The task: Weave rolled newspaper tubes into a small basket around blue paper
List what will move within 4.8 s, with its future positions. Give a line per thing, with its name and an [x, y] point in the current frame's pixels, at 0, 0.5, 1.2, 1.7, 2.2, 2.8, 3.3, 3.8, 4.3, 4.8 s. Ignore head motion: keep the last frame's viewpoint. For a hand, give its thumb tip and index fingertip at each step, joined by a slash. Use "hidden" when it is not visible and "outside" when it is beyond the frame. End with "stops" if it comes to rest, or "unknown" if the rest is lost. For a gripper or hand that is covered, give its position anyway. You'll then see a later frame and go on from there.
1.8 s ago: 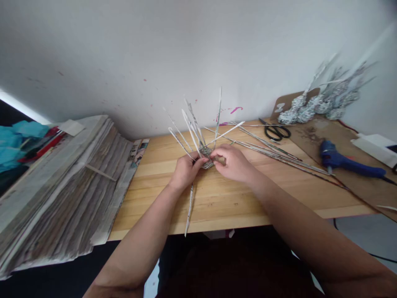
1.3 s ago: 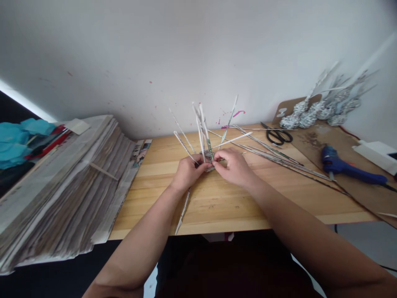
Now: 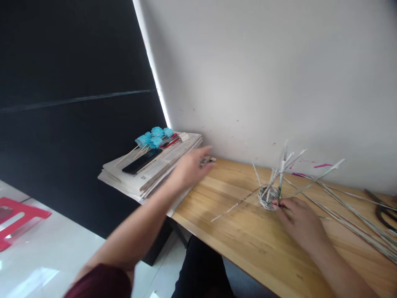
woven newspaper tube basket: [269, 197] [269, 196] [269, 197] [270, 201] [261, 197] [261, 201] [264, 201] stops
blue paper flower: [155, 142] [158, 139] [161, 127] [273, 200] [270, 184] [267, 192] [272, 194] [270, 200] [269, 196] [269, 197]
left hand: [214, 163]/[212, 147] [166, 144]/[155, 139] [164, 121]/[161, 119] [278, 201]/[270, 186] [272, 183]/[263, 173] [261, 196]/[270, 193] [266, 198]/[269, 198] [265, 195]/[270, 196] [249, 201]/[261, 190] [267, 210]/[265, 198]
right hand: [275, 204]/[274, 208] [273, 201]/[279, 199] [275, 202]/[279, 197] [275, 204]/[274, 204] [263, 203]/[261, 201] [267, 208]/[259, 204] [268, 205]/[265, 203] [267, 208]/[270, 197] stops

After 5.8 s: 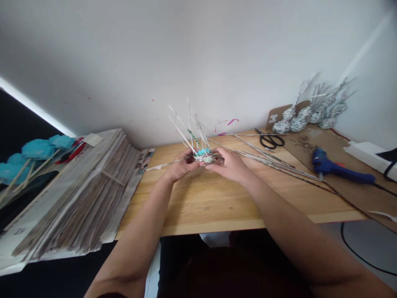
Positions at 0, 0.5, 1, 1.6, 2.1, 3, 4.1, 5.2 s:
woven newspaper tube basket: [204, 157] [206, 162] [202, 159] [198, 158] [208, 162] [213, 157] [207, 161] [207, 159]
left hand: [205, 164]/[200, 154] [204, 159]/[204, 159] [199, 151]/[197, 145] [195, 148]/[190, 143] unknown
right hand: [206, 167]/[209, 154] [205, 165]/[210, 157] [203, 163]/[208, 154] [204, 162]/[208, 163] [207, 152]/[205, 156] [220, 141]/[207, 154] [212, 152]/[213, 161] [214, 152]/[209, 151]

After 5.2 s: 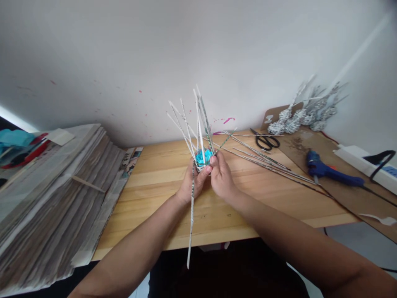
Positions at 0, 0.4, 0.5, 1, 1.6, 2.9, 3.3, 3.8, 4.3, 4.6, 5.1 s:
left hand: [212, 165]/[209, 154] [202, 159]/[204, 152] [199, 157]/[204, 152] [207, 167]/[206, 155] [210, 172]/[209, 157] [210, 170]/[205, 154] [206, 166]/[202, 157] stops
right hand: [212, 155]/[206, 153] [214, 153]/[201, 152] [211, 154]/[200, 155] [212, 164]/[212, 160] [210, 167]/[207, 157] [209, 167]/[210, 157] [206, 168]/[206, 156] [206, 163]/[210, 156] [206, 167]/[209, 156] [205, 166]/[209, 156] [203, 164]/[206, 157]

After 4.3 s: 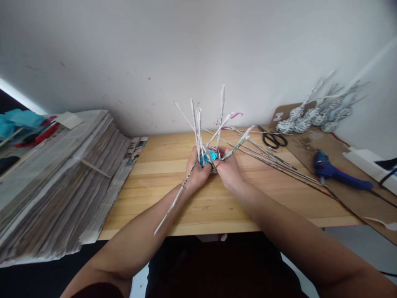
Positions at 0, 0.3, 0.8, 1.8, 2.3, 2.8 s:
left hand: [212, 161]/[209, 151] [213, 161]/[210, 151] [212, 160]/[212, 150] [211, 158]/[210, 147] [212, 164]/[211, 149] [211, 170]/[213, 144]
right hand: [211, 160]/[214, 150] [211, 159]/[214, 150] [208, 157]/[212, 150] [209, 161]/[207, 152] [208, 160]/[206, 153] [211, 156]/[214, 154]

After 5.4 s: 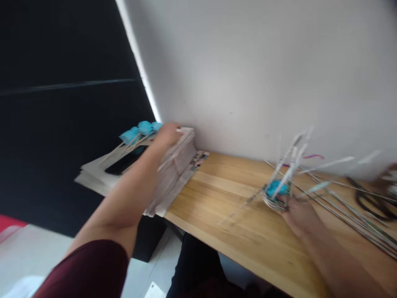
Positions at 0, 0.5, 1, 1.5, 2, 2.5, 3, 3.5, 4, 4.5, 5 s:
woven newspaper tube basket: [277, 196] [274, 195] [274, 195] [268, 195] [266, 202] [266, 201] [267, 194] [251, 188] stops
blue paper flower: [277, 189] [273, 187] [273, 188] [272, 193] [270, 200] [264, 196] [265, 189] [247, 186] stops
blue paper flower on a wooden stick: [145, 127] [145, 127] [145, 127] [145, 127] [145, 127] [145, 127] [145, 125] [145, 124] [148, 95] [148, 134] [102, 185]
left hand: [182, 132]/[178, 128] [194, 140]/[190, 136] unknown
right hand: [271, 192]/[277, 189] [269, 192]/[276, 188] [270, 192]/[276, 187] [271, 194]/[268, 185] [270, 201]/[267, 196] [263, 198]/[262, 191] [272, 193]/[277, 184] [282, 184]/[291, 178] [290, 182]/[297, 178] [211, 214]/[209, 195] [147, 258]/[156, 292]

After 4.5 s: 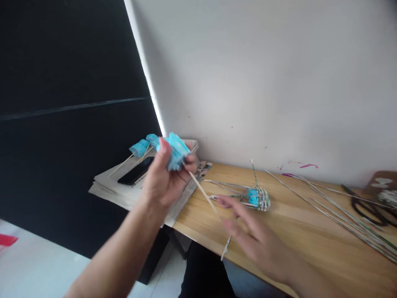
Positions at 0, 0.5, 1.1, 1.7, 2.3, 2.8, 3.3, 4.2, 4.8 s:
blue paper flower on a wooden stick: [176, 151] [130, 198] [189, 215] [252, 234] [283, 225] [316, 240] [375, 245] [329, 215] [323, 221]
left hand: [169, 134]/[182, 141] [135, 174]/[124, 174] [176, 216]/[198, 193] [228, 271]/[252, 286] outside [291, 272]/outside [295, 292]/outside [298, 253]/[310, 265] [306, 270]/[313, 281]
right hand: [227, 222]/[222, 205] [175, 263]/outside [180, 234]/[186, 214] [241, 232]/[250, 218] [285, 206]/[285, 213] [306, 223]/[311, 227] [337, 194]/[347, 199] [326, 193]/[325, 203] [319, 194]/[319, 209]

